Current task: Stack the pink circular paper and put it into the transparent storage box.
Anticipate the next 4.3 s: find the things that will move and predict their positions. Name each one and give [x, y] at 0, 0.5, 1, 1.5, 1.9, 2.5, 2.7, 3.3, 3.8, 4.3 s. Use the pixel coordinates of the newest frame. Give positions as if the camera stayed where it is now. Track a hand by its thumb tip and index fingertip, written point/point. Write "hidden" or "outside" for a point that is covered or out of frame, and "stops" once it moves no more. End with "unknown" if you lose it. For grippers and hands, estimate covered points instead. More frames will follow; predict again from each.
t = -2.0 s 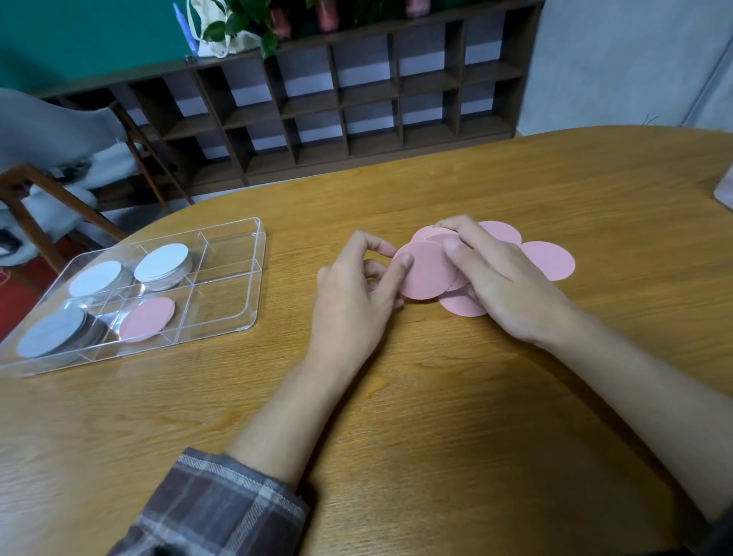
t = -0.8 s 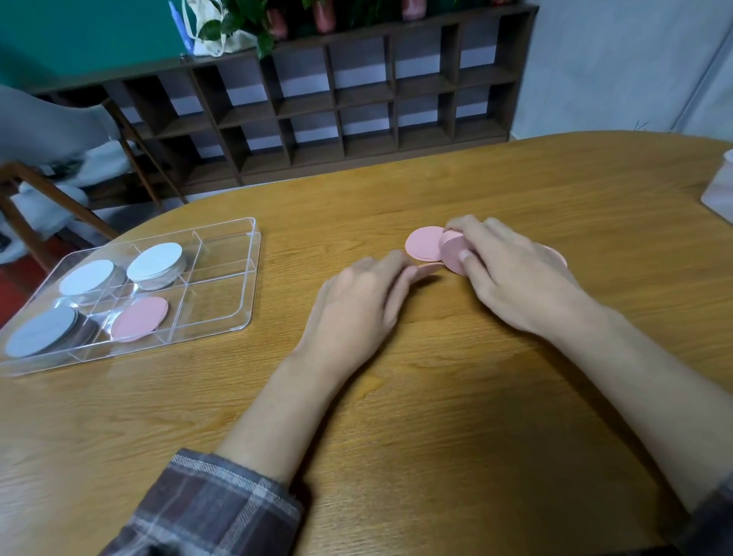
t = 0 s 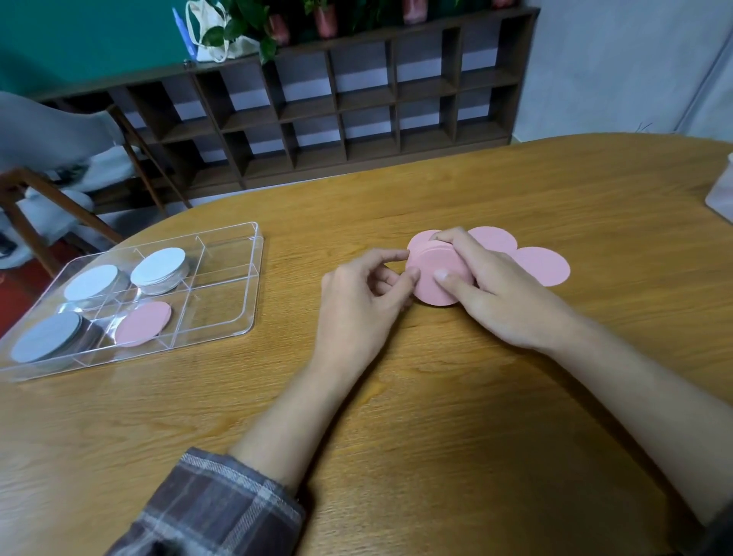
stack of pink paper circles: [439, 271] [440, 272] [526, 246] [544, 233] [539, 230] [506, 243] [502, 248] [558, 228] [565, 228] [531, 233]
pink paper circle: [425, 241] [425, 241] [449, 245] [475, 244] [477, 241] [519, 248] [517, 250] hidden hidden hidden
pink paper circle: hidden hidden hidden hidden [458, 278] [457, 277] [456, 276] [455, 275] [451, 268] [495, 249]
left hand: [415, 270]/[412, 256] [404, 270]/[411, 266] [444, 271]/[428, 234] [453, 258]/[447, 262] [447, 234]/[438, 252] [482, 254]/[479, 232] [484, 251]/[475, 246] [479, 278]/[455, 263] [476, 255]/[458, 269] [469, 246]/[466, 251]
right hand: [438, 272]/[425, 251] [442, 272]/[430, 256] [527, 241]/[515, 226] [542, 232]/[535, 211] [537, 228]/[530, 209] [525, 227]/[499, 223] [503, 250]/[488, 226] [564, 229]/[555, 205] [574, 224]/[568, 205] [534, 230]/[516, 212]

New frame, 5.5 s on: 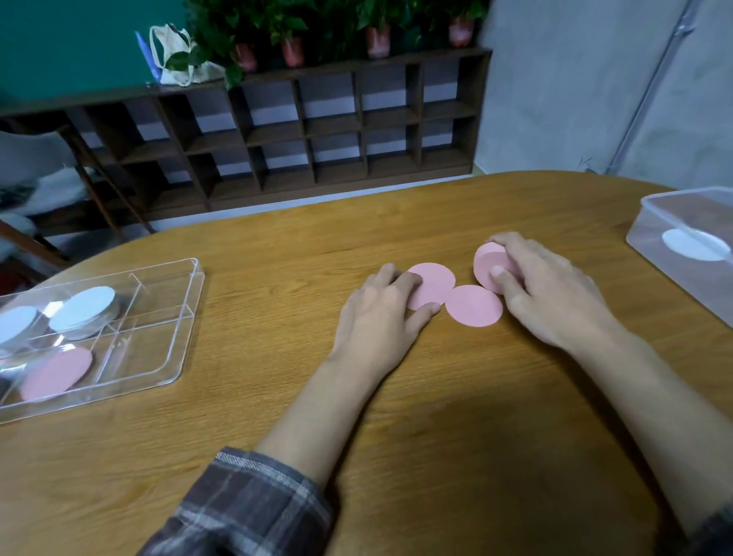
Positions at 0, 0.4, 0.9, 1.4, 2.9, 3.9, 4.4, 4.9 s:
stack of pink paper circles: [494, 267] [491, 260] [460, 277] [490, 262] [462, 276] [499, 258] [490, 265] [479, 262]
pink paper circle: [431, 284] [430, 289] [455, 281] hidden hidden hidden hidden hidden
pink paper circle: hidden hidden [417, 282] [436, 279] [448, 285] hidden hidden hidden
pink paper circle: [473, 305] [473, 305] [473, 305] [473, 305] [473, 305] [473, 311] [455, 306] [445, 288]
left hand: [435, 303]/[418, 281] [402, 266]/[405, 274] [432, 280]/[428, 265] [452, 312]/[436, 269] [424, 278]/[423, 264] [466, 313]/[455, 288] [457, 312]/[434, 307] [420, 276]/[421, 276]
right hand: [498, 268]/[492, 244] [490, 261]/[486, 238] [474, 255]/[450, 255] [493, 263]/[486, 235] [476, 259]/[449, 239] [511, 251]/[501, 218] [499, 264]/[492, 230] [489, 262]/[474, 227]

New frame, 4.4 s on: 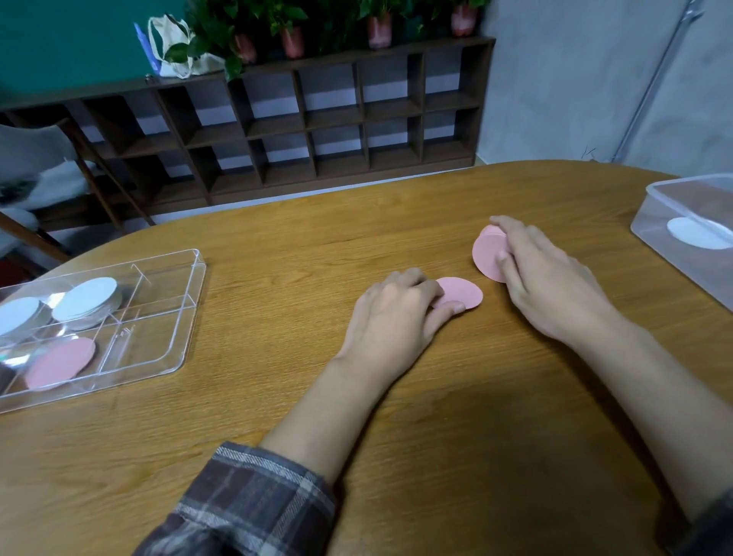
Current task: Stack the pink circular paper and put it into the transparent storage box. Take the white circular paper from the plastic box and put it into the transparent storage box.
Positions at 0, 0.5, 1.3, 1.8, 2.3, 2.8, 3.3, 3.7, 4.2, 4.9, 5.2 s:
stack of pink paper circles: [493, 253] [481, 250] [446, 268] [450, 268] [450, 272] [437, 297] [272, 368] [57, 393] [5, 348] [41, 356] [46, 356]
pink paper circle: [457, 293] [447, 275] [445, 276] hidden hidden hidden hidden hidden hidden hidden hidden
left hand: [459, 301]/[436, 296] [422, 264]/[422, 264] [435, 277]/[420, 241] [444, 278]/[418, 231] [431, 285]/[420, 246] [418, 311]/[419, 288] [249, 384]/[246, 355] [19, 417]/[23, 383] outside [6, 355]/outside outside
right hand: [501, 252]/[495, 218] [491, 251]/[476, 215] [467, 253]/[446, 222] [460, 274]/[454, 235] [459, 277]/[454, 238] [446, 310]/[445, 286] [295, 383]/[299, 350] [83, 398]/[83, 365] [35, 340]/[48, 324] [58, 345]/[89, 338] [46, 337]/[72, 309]

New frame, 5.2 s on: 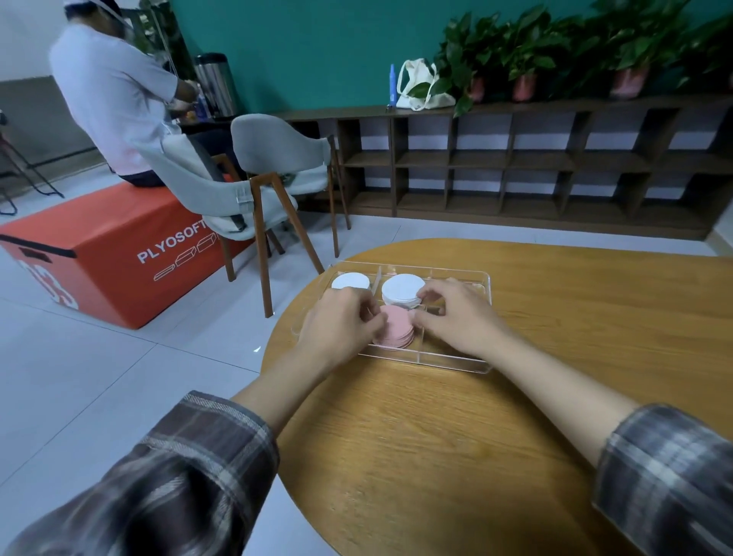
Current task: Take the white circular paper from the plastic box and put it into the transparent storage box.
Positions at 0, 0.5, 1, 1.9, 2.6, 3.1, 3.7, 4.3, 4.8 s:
white paper circle: outside outside outside outside outside outside outside [500, 311] [359, 277]
white paper circle: hidden hidden hidden outside outside outside outside [587, 323] [423, 278]
left hand: [383, 313]/[376, 316] [643, 355]/[613, 286] outside outside outside outside outside [495, 297]/[492, 299] [355, 269]/[351, 259]
right hand: [410, 315]/[418, 298] [665, 334]/[664, 284] outside outside outside outside outside [607, 306]/[606, 303] [434, 264]/[433, 261]

